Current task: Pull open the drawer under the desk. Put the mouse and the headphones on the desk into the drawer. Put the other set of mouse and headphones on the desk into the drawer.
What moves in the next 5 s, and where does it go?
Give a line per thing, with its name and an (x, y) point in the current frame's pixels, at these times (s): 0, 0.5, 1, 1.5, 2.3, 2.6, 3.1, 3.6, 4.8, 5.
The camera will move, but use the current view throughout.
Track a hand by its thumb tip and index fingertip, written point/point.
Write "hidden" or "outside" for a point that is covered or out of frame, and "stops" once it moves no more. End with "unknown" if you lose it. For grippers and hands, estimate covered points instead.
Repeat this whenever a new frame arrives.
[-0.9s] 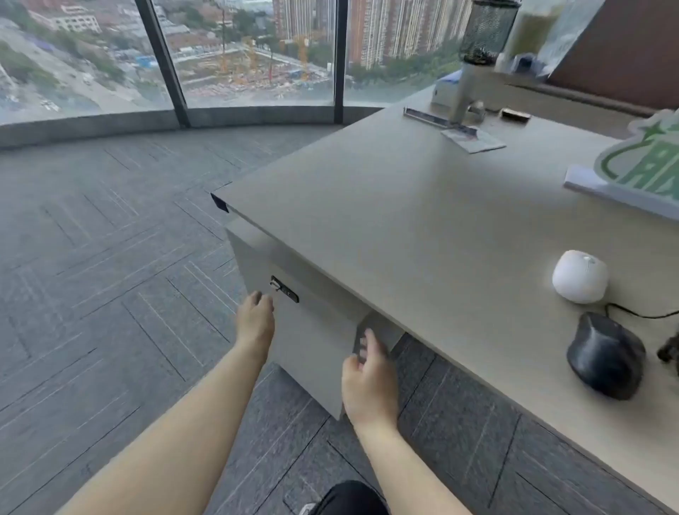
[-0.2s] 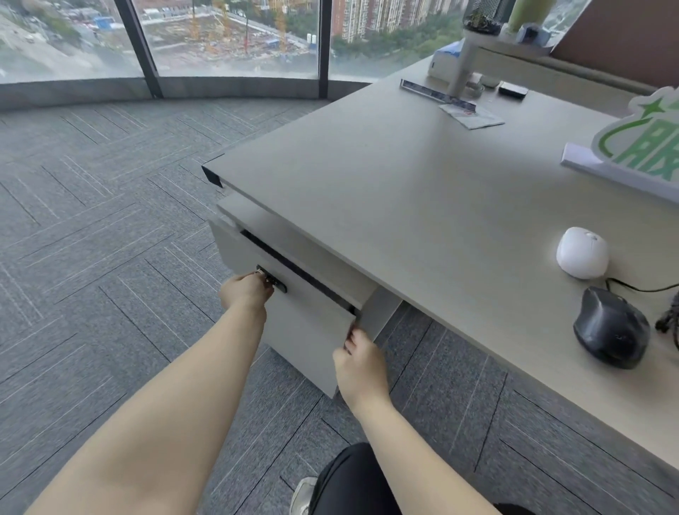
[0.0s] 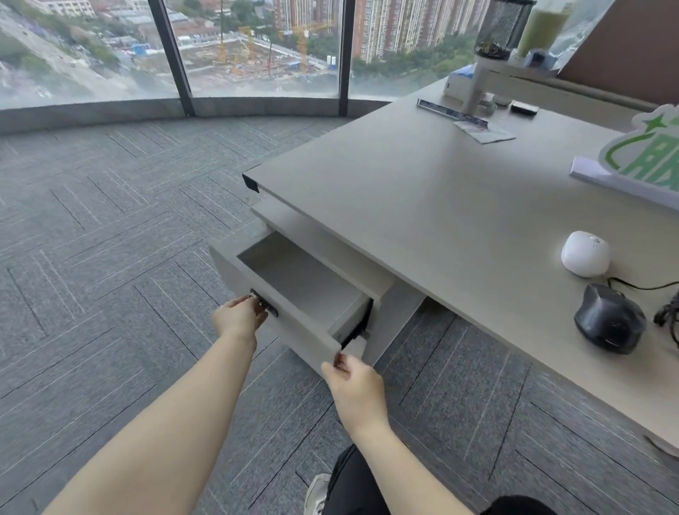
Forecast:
light wooden drawer: (289, 294) (245, 344) (237, 346) stops
small round white mouse: (586, 254) (586, 254) (586, 254) (586, 254) (545, 228) (365, 224) (230, 311) hidden hidden hidden
chunky black wired mouse: (610, 317) (610, 317) (610, 317) (610, 317) (653, 302) (513, 247) (277, 310) (280, 327) hidden hidden
left hand: (259, 302)/(255, 299) (164, 376)/(162, 367) (141, 347)/(152, 327) (551, 263)/(551, 241) (556, 246)/(542, 219) (390, 236)/(366, 212) (246, 317)/(225, 302) (236, 300)/(229, 291) outside outside
right hand: (326, 364)/(325, 366) (232, 468)/(233, 475) (277, 423)/(279, 443) (581, 307)/(603, 286) (640, 308)/(650, 295) (491, 260)/(503, 218) (271, 321)/(280, 302) (279, 310)/(282, 293) outside outside

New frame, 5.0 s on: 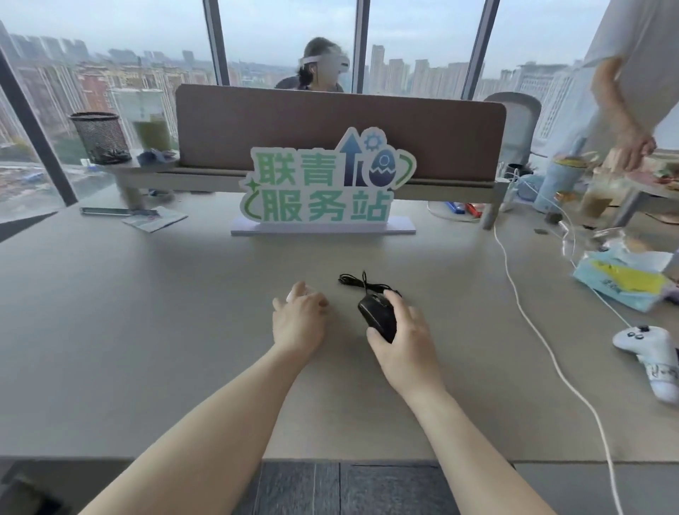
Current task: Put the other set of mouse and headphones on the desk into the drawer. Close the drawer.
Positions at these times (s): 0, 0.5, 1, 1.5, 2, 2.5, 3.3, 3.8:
flat white wireless mouse: (296, 298) outside outside outside outside outside hidden hidden
slim black wired mouse: (379, 316) (22, 339) outside outside outside outside hidden hidden
left hand: (312, 312)/(325, 301) outside outside outside outside outside outside outside
right hand: (372, 331)/(384, 294) (21, 363)/(40, 279) outside outside outside outside outside outside/(28, 489)

